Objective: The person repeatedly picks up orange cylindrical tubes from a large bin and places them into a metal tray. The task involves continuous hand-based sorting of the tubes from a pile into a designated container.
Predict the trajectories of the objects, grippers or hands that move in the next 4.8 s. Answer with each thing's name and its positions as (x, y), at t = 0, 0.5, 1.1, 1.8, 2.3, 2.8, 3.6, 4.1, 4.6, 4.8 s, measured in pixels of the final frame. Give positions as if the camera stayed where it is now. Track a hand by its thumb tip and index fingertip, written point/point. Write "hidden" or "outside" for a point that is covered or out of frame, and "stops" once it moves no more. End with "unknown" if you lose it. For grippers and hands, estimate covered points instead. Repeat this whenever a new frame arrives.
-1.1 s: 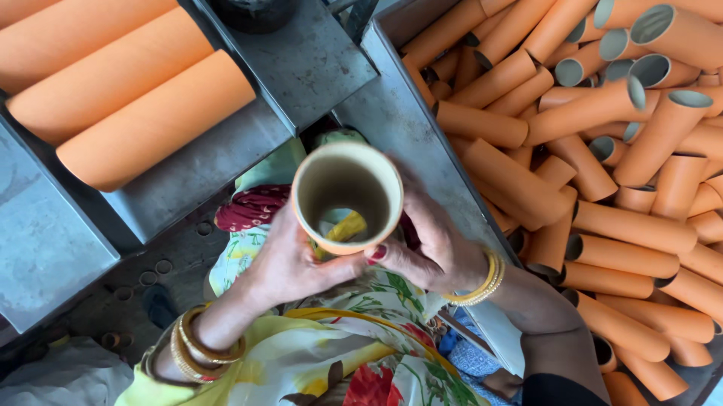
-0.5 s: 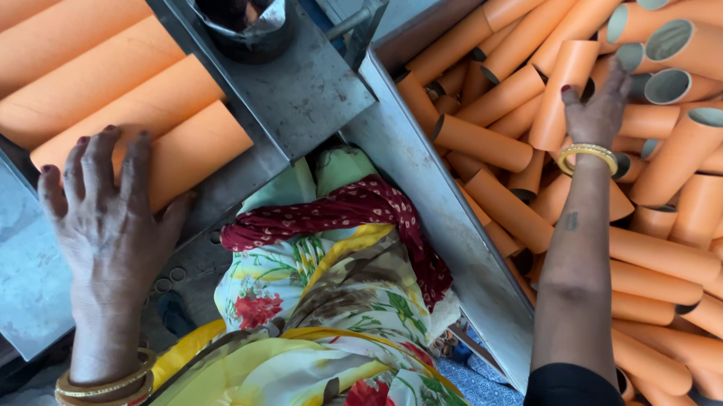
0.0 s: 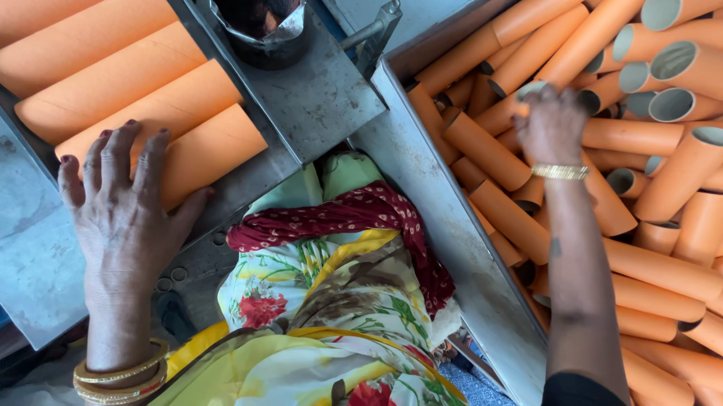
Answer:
orange cardboard tube: (203, 156) (110, 113) stops
orange cardboard tube: (524, 104) (508, 174) (204, 147) (172, 149) (120, 23) stops
pair of orange cardboard tubes: hidden hidden hidden (514, 131) (482, 140) (155, 194) (180, 145) (156, 66) stops
orange cardboard tube: hidden hidden hidden hidden hidden hidden (485, 190) (516, 225) (200, 213) (191, 186)
left hand: (203, 195)/(161, 137) (357, 262)/(348, 196) (196, 195)/(150, 127) (194, 190)/(150, 141) (201, 205)/(142, 150) (227, 228)/(163, 144) (204, 205)/(179, 139) (362, 273)/(353, 204) (214, 243)/(182, 175) (204, 218)/(169, 157)
right hand: (518, 119)/(526, 104) (569, 206)/(579, 212) (532, 121)/(560, 83) (531, 134)/(537, 137) (594, 126)/(603, 130) (232, 155)/(231, 116) (481, 210)/(494, 170) (519, 281)/(585, 170) (456, 145)/(445, 119) (473, 128)/(474, 116)

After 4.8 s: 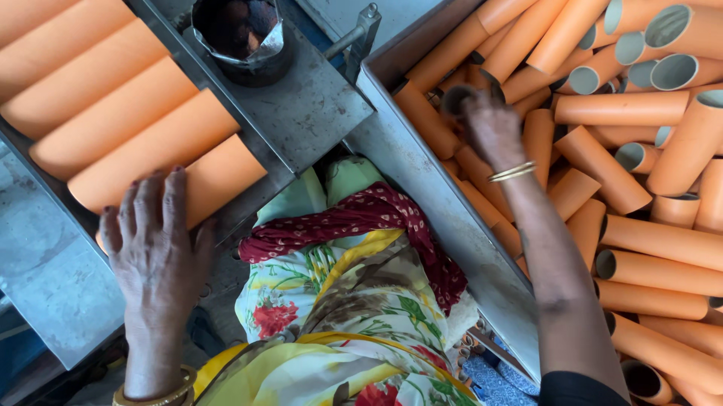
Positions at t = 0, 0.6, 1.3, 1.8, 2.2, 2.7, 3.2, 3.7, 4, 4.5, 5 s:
orange cardboard tube: (194, 194) (107, 107) stops
orange cardboard tube: (469, 99) (366, 238) (211, 205) (138, 146) stops
orange cardboard tube: hidden hidden (485, 143) (369, 255) (228, 231) (217, 214) (185, 194) stops
orange cardboard tube: hidden (434, 119) (434, 119) (434, 119) (426, 118) (414, 110) (511, 119) (266, 227) (246, 220) (211, 187) (167, 182)
pair of orange cardboard tubes: hidden hidden hidden hidden hidden hidden hidden (453, 131) (454, 128) (470, 126) (490, 134)
left hand: (212, 224)/(174, 170) (337, 267)/(316, 202) (233, 234)/(199, 186) (340, 271)/(311, 203) (249, 255)/(216, 205) (235, 243)/(195, 200) (330, 262)/(297, 203) (261, 266)/(231, 207) (245, 256)/(210, 209) (216, 226)/(177, 183) (191, 246)/(142, 208)
right hand: (473, 115)/(473, 103) (434, 260)/(440, 242) (477, 172)/(499, 115) (415, 291)/(421, 193) (452, 95)/(435, 74) (417, 123)/(422, 105) (549, 166)/(556, 169) (486, 170)/(496, 128) (470, 169)/(486, 139) (513, 137)/(506, 120) (556, 163)/(567, 142)

